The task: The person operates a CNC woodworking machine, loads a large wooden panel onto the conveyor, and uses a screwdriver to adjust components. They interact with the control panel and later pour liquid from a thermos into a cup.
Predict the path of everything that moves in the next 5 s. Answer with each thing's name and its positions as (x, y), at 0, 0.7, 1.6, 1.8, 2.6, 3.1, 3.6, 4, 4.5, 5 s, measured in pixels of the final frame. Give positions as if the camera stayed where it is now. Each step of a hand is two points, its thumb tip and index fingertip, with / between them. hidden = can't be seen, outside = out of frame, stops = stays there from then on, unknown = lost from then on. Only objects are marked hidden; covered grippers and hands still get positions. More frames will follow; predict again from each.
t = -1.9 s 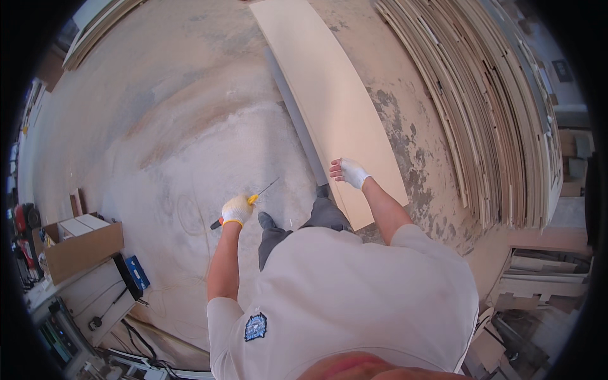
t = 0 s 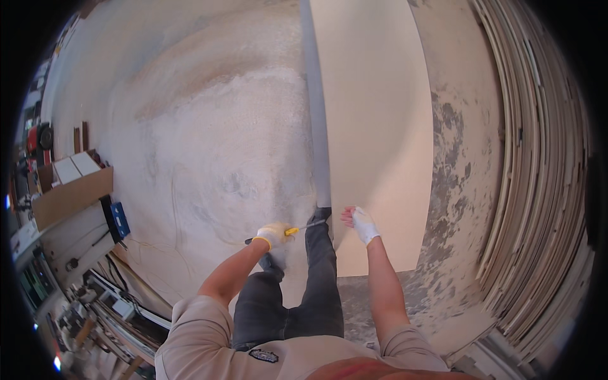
yellow air blow gun: (290, 232) (205, 290) (141, 88) (169, 33) outside outside outside outside outside outside
long light wooden panel: (375, 133) (375, 133) (375, 133) (375, 133) (375, 133) outside outside outside outside outside
left hand: (293, 238)/(292, 230) (210, 301)/(209, 291) (135, 103)/(136, 83) (143, 72)/(154, 61) outside outside outside outside outside outside
right hand: (354, 207)/(350, 207) (303, 232)/(304, 237) (142, 66)/(139, 75) (157, 4)/(160, 16) outside outside outside outside outside outside

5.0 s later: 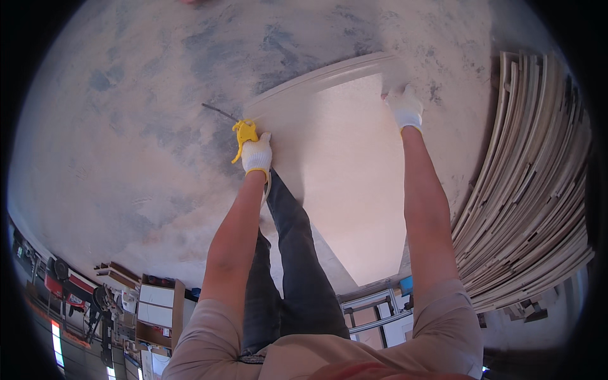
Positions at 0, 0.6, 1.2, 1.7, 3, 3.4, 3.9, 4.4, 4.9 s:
yellow air blow gun: (245, 133) (243, 121) (217, 219) (228, 305) (260, 342) (282, 347) (288, 339) (282, 339) (277, 340)
long light wooden panel: (347, 166) (344, 164) (412, 150) (412, 150) (412, 150) (412, 150) (412, 150) hidden hidden
left hand: (267, 134)/(252, 136) (262, 128)/(251, 129) (209, 229)/(203, 220) (234, 313)/(229, 301) (257, 345)/(259, 340) (279, 349)/(277, 347) (291, 335)/(289, 334) (290, 330)/(290, 329) (294, 330)/(294, 328)
right hand: (383, 95)/(404, 89) (384, 90)/(408, 77) (283, 160)/(280, 161) (241, 247)/(245, 250) (226, 354)/(227, 353) (273, 345)/(276, 347) (281, 340)/(284, 339) (279, 341)/(279, 338) (275, 341)/(274, 339)

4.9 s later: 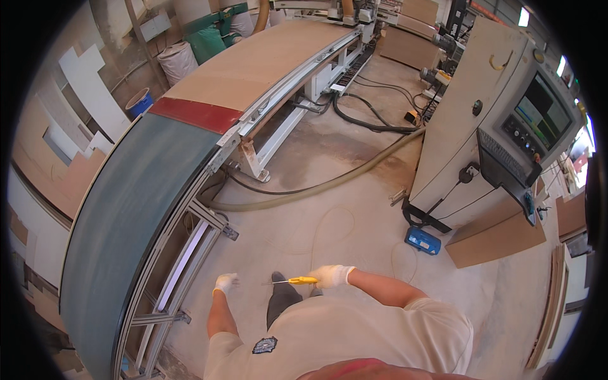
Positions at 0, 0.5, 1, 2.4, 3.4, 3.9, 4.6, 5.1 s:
yellow air blow gun: (301, 280) (323, 221) (351, 150) (419, 93) (421, 62) (412, 52) (388, 21) (375, 16)
left hand: (237, 275)/(238, 277) (266, 203)/(269, 206) (301, 129)/(303, 135) (369, 73)/(369, 75) (383, 50)/(383, 51) (386, 56)/(384, 57) (388, 46)/(389, 47) (407, 55)/(407, 58)
right hand: (315, 286)/(314, 283) (331, 225)/(331, 226) (351, 159)/(349, 159) (415, 93)/(414, 94) (419, 64)/(419, 64) (412, 54)/(412, 54) (389, 23)/(390, 24) (376, 19)/(376, 20)

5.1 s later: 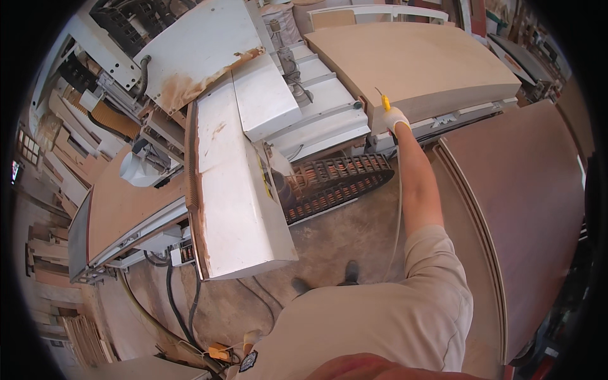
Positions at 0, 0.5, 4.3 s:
yellow air blow gun: (386, 103) (382, 132) (102, 310)
left hand: (263, 327)/(262, 328) (266, 328)/(267, 328) (118, 348)/(119, 349)
right hand: (384, 117)/(383, 120) (378, 144)/(378, 144) (103, 310)/(104, 310)

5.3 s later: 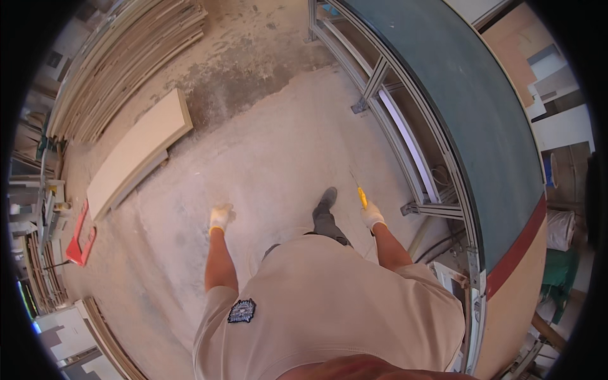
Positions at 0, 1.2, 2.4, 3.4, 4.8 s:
yellow air blow gun: (362, 198) (339, 145) (254, 221) (369, 324) (354, 301)
left hand: (232, 205)/(234, 206) (326, 64)/(326, 72) (387, 220)/(383, 211) (361, 322)/(360, 320) (345, 298)/(349, 292)
right hand: (364, 210)/(365, 205) (334, 152)/(337, 152) (244, 219)/(249, 222) (311, 285)/(314, 285) (281, 314)/(283, 310)

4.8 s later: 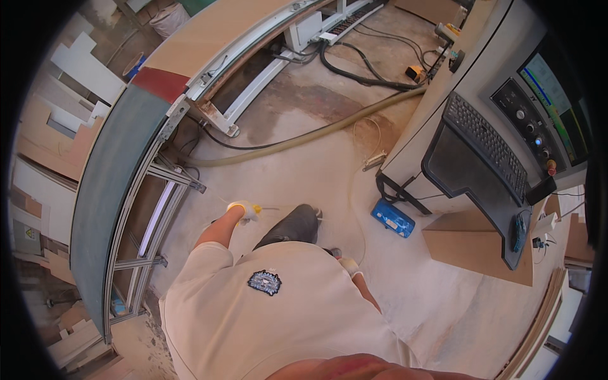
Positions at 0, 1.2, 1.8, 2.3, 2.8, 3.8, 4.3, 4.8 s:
yellow air blow gun: (255, 209) (273, 127) (305, 87) (317, 66) (325, 50) (375, 3) outside outside
left hand: (255, 221)/(248, 221) (277, 127)/(272, 135) (309, 86)/(302, 93) (321, 66)/(316, 71) (328, 51)/(323, 55) (379, 5)/(378, 7) outside outside
right hand: (336, 260)/(333, 258) (369, 157)/(368, 161) (383, 83)/(381, 84) (388, 90)/(387, 94) (385, 44)/(385, 46) (399, 5)/(399, 6) (427, 4)/(425, 4) outside

